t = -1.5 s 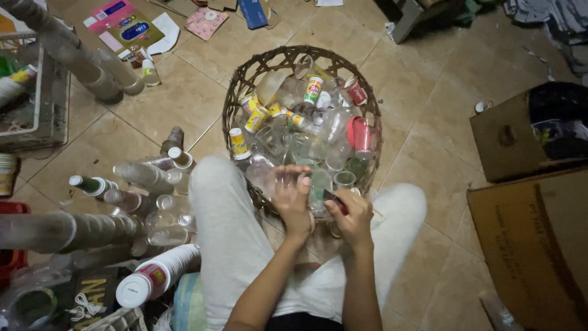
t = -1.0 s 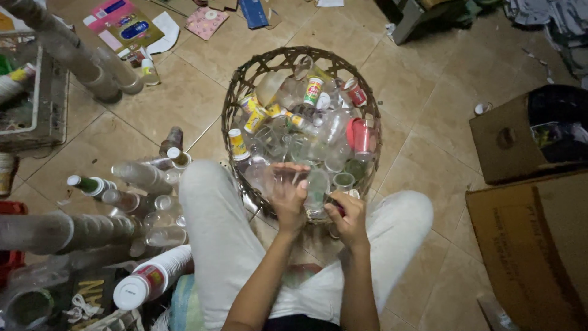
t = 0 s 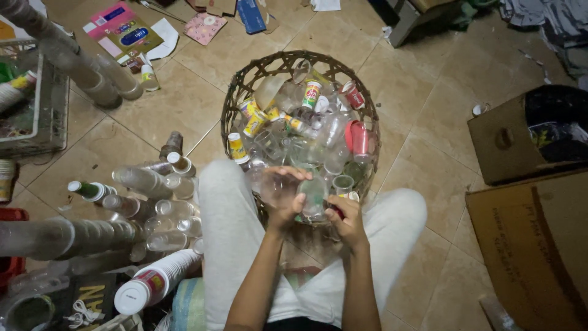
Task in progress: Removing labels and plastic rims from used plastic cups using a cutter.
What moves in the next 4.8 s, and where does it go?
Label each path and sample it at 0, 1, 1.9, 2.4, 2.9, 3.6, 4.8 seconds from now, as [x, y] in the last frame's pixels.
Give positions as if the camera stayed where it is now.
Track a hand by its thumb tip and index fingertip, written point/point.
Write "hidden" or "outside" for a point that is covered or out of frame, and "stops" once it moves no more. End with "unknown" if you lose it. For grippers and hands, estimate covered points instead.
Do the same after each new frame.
clear plastic cup: [290, 191] [293, 187] [291, 180] [280, 176] [297, 183] [289, 178] [303, 191]
red-handled cutter: [335, 210] [335, 196] [342, 200] [337, 222] [347, 233] [337, 200] [353, 218]
left hand: [308, 194]/[286, 173] [308, 189]/[289, 170] [303, 182]/[288, 163] [264, 166]/[271, 149] [284, 174]/[288, 170] [275, 171]/[284, 157] [287, 180]/[298, 165]
right hand: [328, 210]/[326, 203] [335, 193]/[327, 182] [326, 194]/[325, 196] [318, 210]/[324, 211] [310, 212]/[326, 198] [328, 202]/[324, 190] [331, 212]/[334, 213]

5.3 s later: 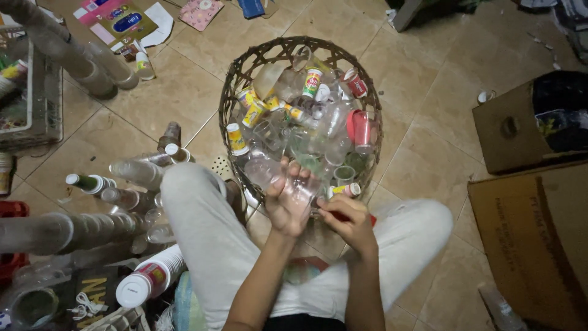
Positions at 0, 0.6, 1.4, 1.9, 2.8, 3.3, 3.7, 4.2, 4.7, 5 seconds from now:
clear plastic cup: [296, 189] [300, 187] [295, 183] [302, 184] [278, 173] [255, 186] [268, 199] [282, 201] [276, 198] [277, 198]
red-handled cutter: [345, 212] [355, 202] [345, 209] [351, 204] [330, 198] [341, 195] [334, 210] [340, 207] [355, 206] [350, 203]
left hand: [280, 180]/[282, 162] [294, 172]/[301, 171] [285, 172]/[292, 156] [292, 170]/[299, 162] [256, 159]/[273, 154] [231, 168]/[267, 160] [238, 198]/[275, 182] [253, 202]/[294, 181] [257, 205]/[289, 181] [253, 198]/[290, 180]
right hand: [318, 212]/[320, 210] [333, 200]/[334, 199] [321, 208]/[323, 207] [326, 202]/[326, 199] [315, 194]/[312, 182] [324, 194]/[337, 183] [322, 213]/[318, 205] [339, 196]/[334, 193] [343, 206]/[342, 207] [338, 198]/[338, 197]

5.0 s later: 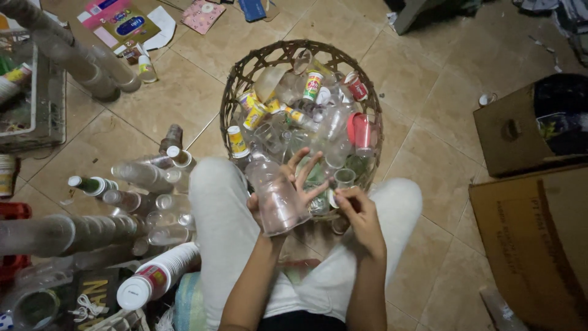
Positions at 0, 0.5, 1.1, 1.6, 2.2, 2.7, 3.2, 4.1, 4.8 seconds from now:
clear plastic cup: [277, 199] [283, 177] [284, 177] [303, 193] [315, 198] [310, 195] [293, 194] [308, 193] [302, 187]
red-handled cutter: [349, 204] [352, 208] [342, 222] [343, 228] [355, 227] [351, 224] [344, 221] [360, 215] [340, 218]
left hand: [254, 199]/[290, 181] [260, 170]/[288, 154] [270, 177]/[289, 156] [315, 196]/[297, 165] [331, 204]/[306, 173] [320, 203]/[307, 170] [274, 186]/[286, 162] [301, 174]/[315, 174] [283, 168]/[302, 160]
right hand: [338, 199]/[337, 198] [344, 204]/[347, 204] [318, 216]/[325, 218] [322, 231]/[327, 228] [339, 224]/[341, 229] [334, 223]/[340, 228] [321, 221]/[327, 227] [335, 210]/[338, 212] [322, 217]/[330, 224]

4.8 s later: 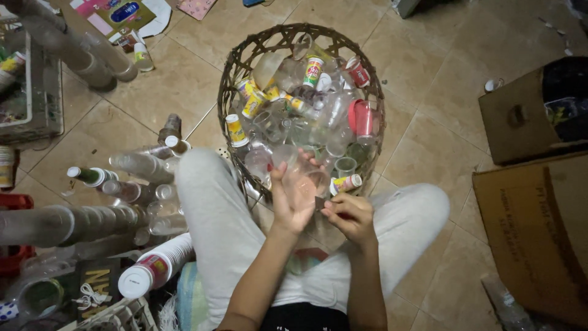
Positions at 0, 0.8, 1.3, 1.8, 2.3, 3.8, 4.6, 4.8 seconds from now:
clear plastic cup: [301, 178] [297, 186] [302, 187] [298, 183] [292, 192] [306, 184] stops
red-handled cutter: [340, 210] [353, 211] [355, 209] [344, 210] [351, 218] [356, 209] [348, 205] [344, 205]
left hand: [281, 159]/[301, 151] [298, 192]/[288, 158] [302, 187]/[293, 158] [280, 172]/[294, 154] [283, 209]/[277, 160] [293, 171]/[304, 164] [293, 167]/[308, 159] [294, 168]/[308, 158]
right hand: [321, 209]/[329, 215] [324, 205]/[331, 213] [324, 202]/[332, 209] [325, 213]/[329, 215] [322, 211]/[328, 217] [328, 206]/[335, 208] [329, 205]/[331, 203] [329, 205]/[332, 202]

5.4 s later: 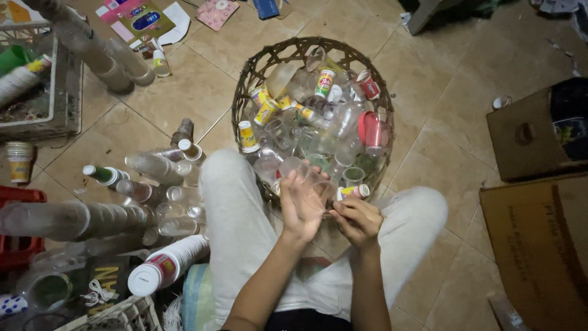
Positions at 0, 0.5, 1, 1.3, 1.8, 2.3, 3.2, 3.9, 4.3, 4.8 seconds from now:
clear plastic cup: [308, 186] [315, 186] [326, 188] [325, 189] [322, 201] [274, 201] [213, 224] hidden hidden hidden
red-handled cutter: [352, 213] [361, 216] [368, 209] [366, 212] [356, 217] [370, 194] [352, 194] [341, 188] stops
left hand: [291, 172]/[306, 160] [300, 170]/[315, 164] [317, 171]/[334, 173] [322, 168]/[336, 173] [319, 178]/[322, 185] [256, 189]/[277, 178] [216, 215]/[201, 210] [200, 164]/[186, 155] [281, 129]/[278, 123] [279, 130]/[273, 132]
right hand: [331, 208]/[335, 206] [341, 214]/[344, 212] [345, 207]/[348, 203] [342, 209]/[344, 205] [337, 220]/[342, 216] [363, 185]/[368, 183] [348, 175]/[350, 168] [329, 192]/[334, 183] [327, 196]/[335, 197] [327, 190]/[331, 191]

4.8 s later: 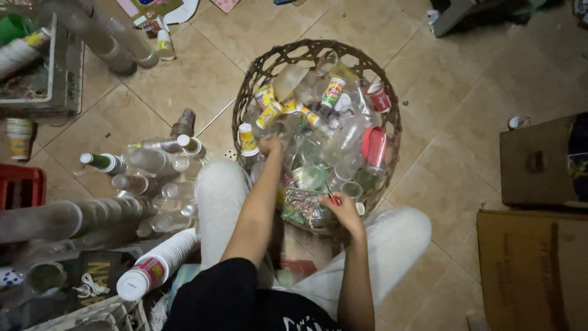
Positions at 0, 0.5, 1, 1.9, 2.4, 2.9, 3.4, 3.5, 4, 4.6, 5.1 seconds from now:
red-handled cutter: [334, 198] [360, 195] [373, 212] [359, 229] [355, 233] [354, 232] [356, 230] [353, 234] [354, 227] [356, 232] [349, 230]
large clear plastic cup: [284, 136] [314, 163] [326, 186] [332, 203] [319, 205] [313, 203] [315, 207] [312, 205] [313, 207] [316, 211] [305, 206]
left hand: [276, 131]/[270, 133] [309, 168]/[300, 159] [325, 213]/[313, 203] [352, 203]/[325, 156] [340, 189]/[297, 171] [330, 186]/[295, 167] [331, 194]/[300, 170] [330, 192]/[296, 168] [332, 194]/[297, 174] [336, 204]/[302, 177] [324, 196]/[294, 173]
right hand: [319, 201]/[323, 202] [344, 185]/[352, 175] [352, 200]/[366, 189] [352, 233]/[371, 224] [335, 229]/[338, 225] [334, 230]/[339, 231] [342, 234]/[348, 234] [337, 238]/[342, 238] [341, 228]/[345, 231] [344, 236]/[348, 240] [334, 234]/[338, 236]

